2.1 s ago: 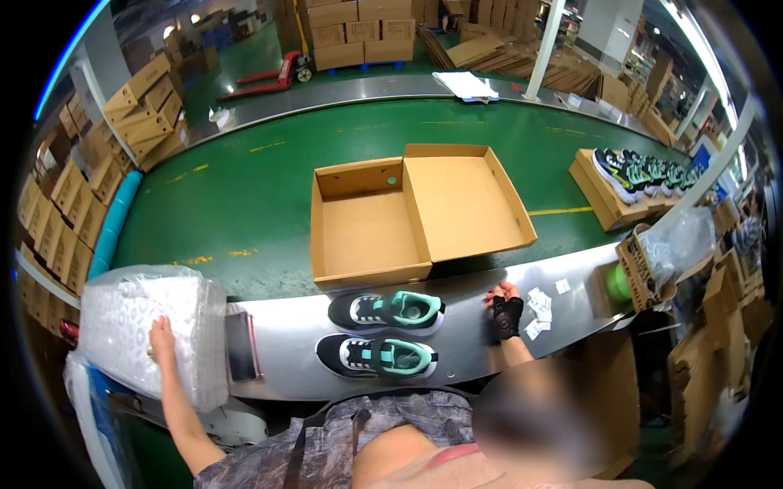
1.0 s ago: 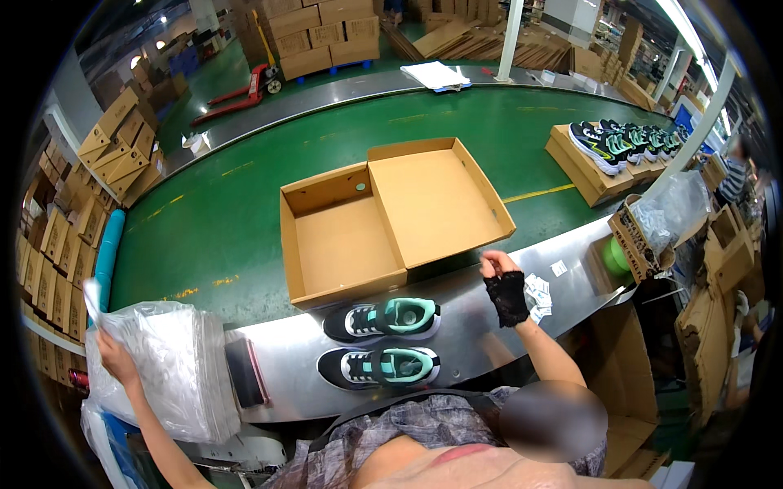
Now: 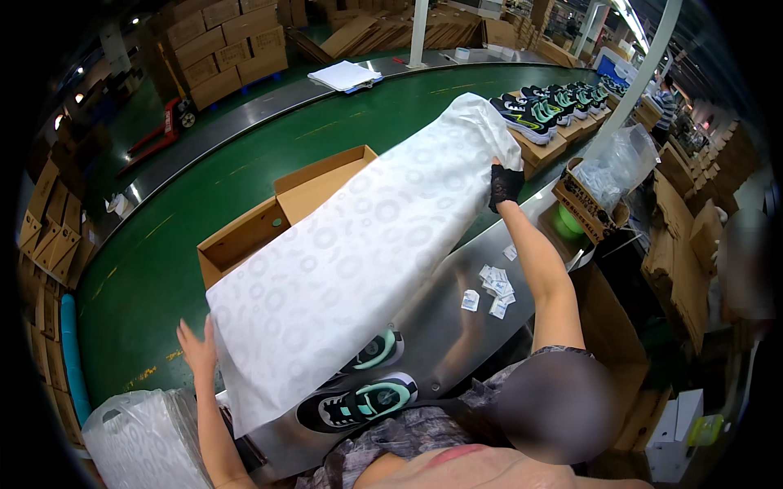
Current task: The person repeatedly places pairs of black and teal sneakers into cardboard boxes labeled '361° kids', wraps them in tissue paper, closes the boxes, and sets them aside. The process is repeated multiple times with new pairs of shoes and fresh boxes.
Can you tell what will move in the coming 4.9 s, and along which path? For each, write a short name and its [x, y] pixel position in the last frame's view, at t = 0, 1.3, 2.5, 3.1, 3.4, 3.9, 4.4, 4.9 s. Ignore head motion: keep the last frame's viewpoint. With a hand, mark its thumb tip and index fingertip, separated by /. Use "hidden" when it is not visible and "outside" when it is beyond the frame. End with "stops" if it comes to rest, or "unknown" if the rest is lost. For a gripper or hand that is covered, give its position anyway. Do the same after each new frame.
361° kids cardboard shoebox: [294, 208] [294, 208] [294, 208] [294, 208] [294, 208] [258, 247] [258, 276] [326, 279]
black and teal sneaker: [373, 350] [285, 179] hidden hidden hidden hidden hidden hidden
black and teal sneaker: [358, 403] [358, 403] [342, 360] [248, 292] [259, 272] hidden hidden hidden
patterned white tissue sheet: [355, 263] [259, 283] [284, 256] [257, 274] [257, 274] [257, 274] hidden hidden
left hand: [206, 322]/[183, 321] [200, 322]/[194, 324] [303, 299]/[275, 290] [262, 331]/[227, 301] [247, 261]/[264, 272] [192, 297]/[200, 290] [206, 305]/[222, 292] [263, 305]/[279, 295]
right hand: [492, 159]/[513, 152] [283, 243]/[300, 235] [394, 365]/[385, 351] [315, 310]/[289, 309] [364, 343]/[352, 325] [323, 274]/[320, 240] [313, 293]/[290, 277] [343, 358]/[321, 324]

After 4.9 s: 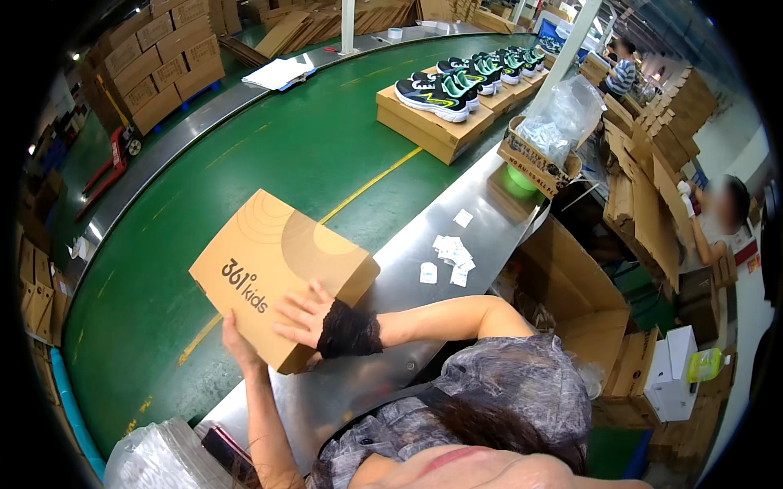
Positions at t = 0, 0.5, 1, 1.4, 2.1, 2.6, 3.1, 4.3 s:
361° kids cardboard shoebox: [281, 279] [286, 279] [218, 322] hidden hidden hidden hidden hidden
clear plastic bag of desiccant packets: [559, 122] [559, 122] [559, 122] [559, 122] [559, 119] [568, 120] [447, 105] [315, 243]
left hand: [226, 316]/[239, 303] [231, 316]/[247, 302] [177, 371]/[189, 352] [140, 462]/[137, 442] outside outside [149, 282]/[169, 265] [295, 209]/[287, 206]
right hand: [311, 355]/[281, 324] [311, 360]/[289, 337] [426, 272]/[441, 238] [438, 233]/[450, 212] [545, 132]/[559, 136] [582, 110]/[578, 113] [470, 92]/[455, 83] [330, 236]/[325, 231]

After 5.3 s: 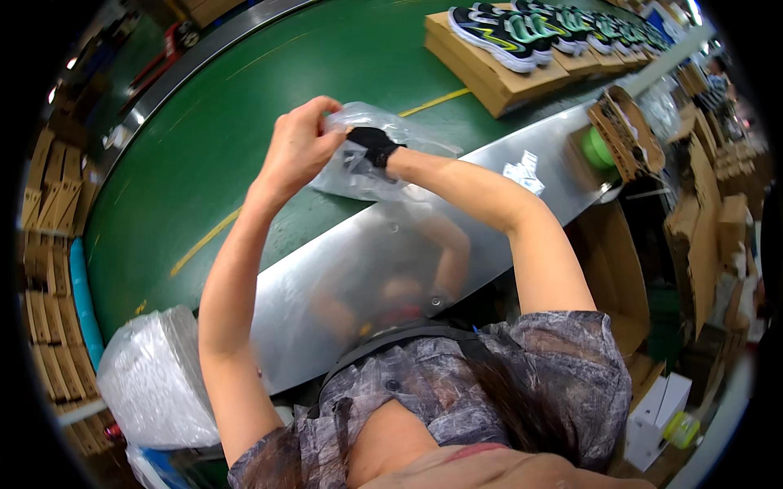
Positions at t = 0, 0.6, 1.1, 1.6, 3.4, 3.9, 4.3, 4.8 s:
clear plastic bag of desiccant packets: [367, 156] [370, 147] [373, 150] [356, 159] [318, 185] [329, 189] [359, 184] [359, 191]
handful of white desiccant packets: hidden [497, 98] [540, 164] [550, 168] [544, 173] stops
handful of white desiccant packets: hidden hidden hidden hidden hidden hidden [442, 158] [571, 150]
left hand: [342, 124]/[337, 111] [368, 92]/[353, 96] [345, 99]/[339, 106] [321, 106]/[319, 112] [305, 162]/[313, 136] [305, 152]/[313, 127] [320, 136]/[328, 114] [306, 143]/[312, 126]
right hand: [342, 150]/[335, 139] [510, 100]/[507, 87] [548, 161]/[562, 155] [548, 171]/[577, 164] [298, 189]/[289, 191] [301, 193]/[293, 196] [458, 169]/[454, 140] [589, 149]/[598, 136]

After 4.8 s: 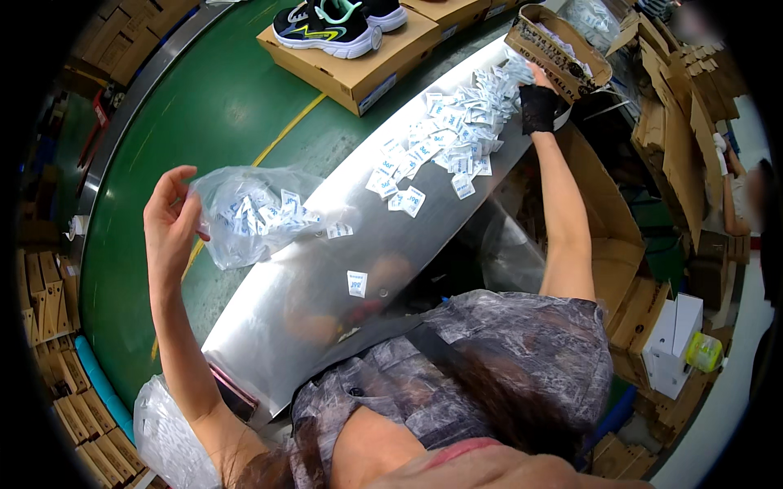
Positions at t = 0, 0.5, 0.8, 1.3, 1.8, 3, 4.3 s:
clear plastic bag of desiccant packets: [259, 216] [259, 218] [257, 221] [226, 208] [428, 42] hidden [572, 22]
black and teal sneaker: [325, 33] [325, 33] [325, 33] [325, 33] [325, 33] hidden [268, 72]
black and teal sneaker: [374, 13] [374, 13] [374, 13] [374, 13] [374, 13] hidden [304, 32]
left hand: [195, 192]/[196, 173] [193, 203]/[196, 182] [191, 205]/[195, 186] [129, 194]/[134, 175] [193, 135]/[192, 93] [345, 300]/[335, 271] [285, 285]/[285, 281]
right hand: [519, 81]/[526, 64] [505, 106]/[513, 75] [515, 99]/[541, 91] [388, 169]/[390, 111] outside [464, 261]/[466, 251] [293, 81]/[298, 48]

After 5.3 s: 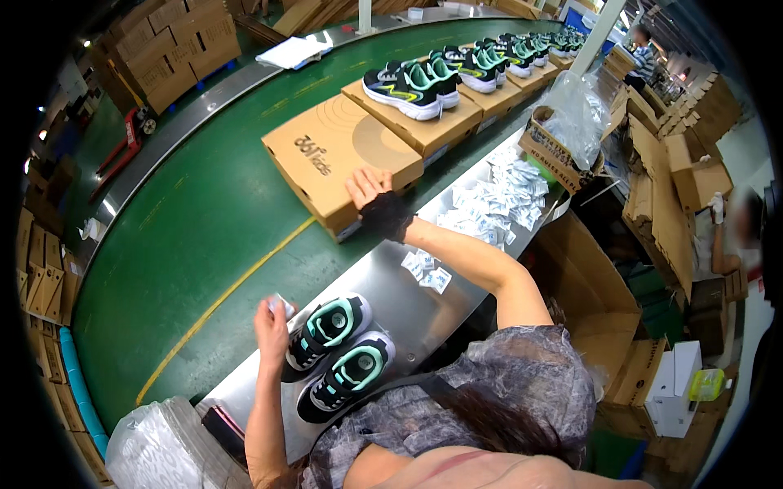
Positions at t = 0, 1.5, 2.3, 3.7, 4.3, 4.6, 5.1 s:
361° kids cardboard shoebox: [340, 159] [265, 251] [221, 266] stops
black and teal sneaker: [346, 377] [346, 377] [346, 377] [346, 377] [346, 377] [346, 377] [325, 330]
black and teal sneaker: [325, 335] [325, 335] [325, 335] [288, 138] [265, 300] hidden hidden
patterned white tissue sheet: hidden [167, 472] [167, 375] [194, 286] [185, 285] [220, 265] [199, 268]
small white desiccant packet: [280, 306] [264, 311] [264, 311] [264, 311] hidden hidden hidden
left hand: [278, 299]/[281, 297] [186, 438]/[176, 437] [164, 245]/[163, 239] [191, 344]/[197, 345] [210, 317]/[199, 302] [223, 281]/[222, 269] [298, 368]/[274, 335]
right hand: [361, 206]/[351, 178] [300, 302]/[282, 298] [206, 287]/[203, 244] [283, 154]/[281, 154] [238, 314]/[244, 304] [305, 253]/[305, 233] [342, 303]/[345, 306]

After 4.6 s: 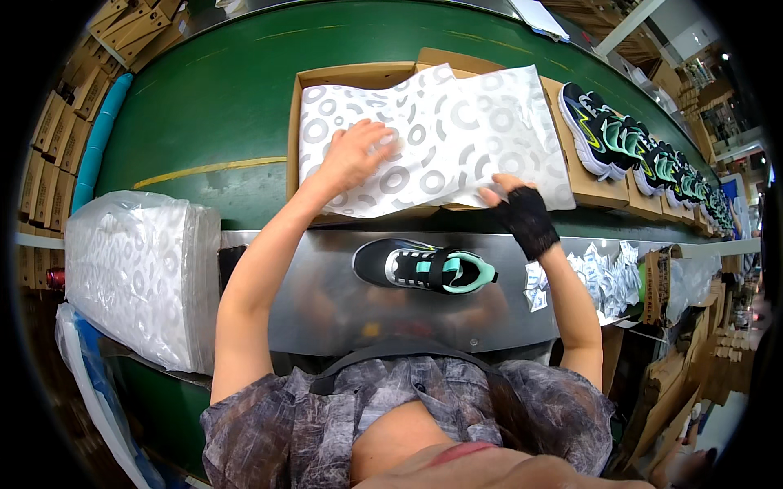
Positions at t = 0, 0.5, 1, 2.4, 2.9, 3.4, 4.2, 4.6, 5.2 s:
361° kids cardboard shoebox: [422, 137] [422, 137] [419, 135] [82, 340] outside outside hidden hidden hidden
black and teal sneaker: [425, 267] [428, 264] [372, 141] hidden hidden hidden hidden hidden hidden
361° kids cardboard shoebox: [587, 171] [587, 171] [587, 171] [587, 171] [587, 171] [570, 148] [466, 154] stops
black and teal sneaker: [590, 132] [590, 132] [590, 132] [570, 125] [417, 259] [409, 323] stops
black and teal sneaker: [613, 134] [613, 134] [613, 134] [596, 124] [449, 207] [422, 274] stops
small white desiccant packet: hidden hidden hidden hidden hidden hidden [546, 248] [584, 216] [352, 131]
left hand: [383, 148]/[383, 135] [400, 286]/[403, 240] [373, 127]/[371, 146] [108, 366]/[102, 350] [250, 239]/[246, 210] [473, 251]/[455, 225] [310, 194]/[311, 182] [152, 281]/[139, 274] [158, 265]/[149, 260]
right hand: [484, 194]/[494, 177] [471, 258]/[461, 258] [445, 193]/[442, 188] [579, 147]/[591, 130] [483, 301]/[493, 273] [544, 181]/[555, 161] [547, 255]/[560, 251] [580, 225]/[585, 217] [555, 254]/[561, 245]

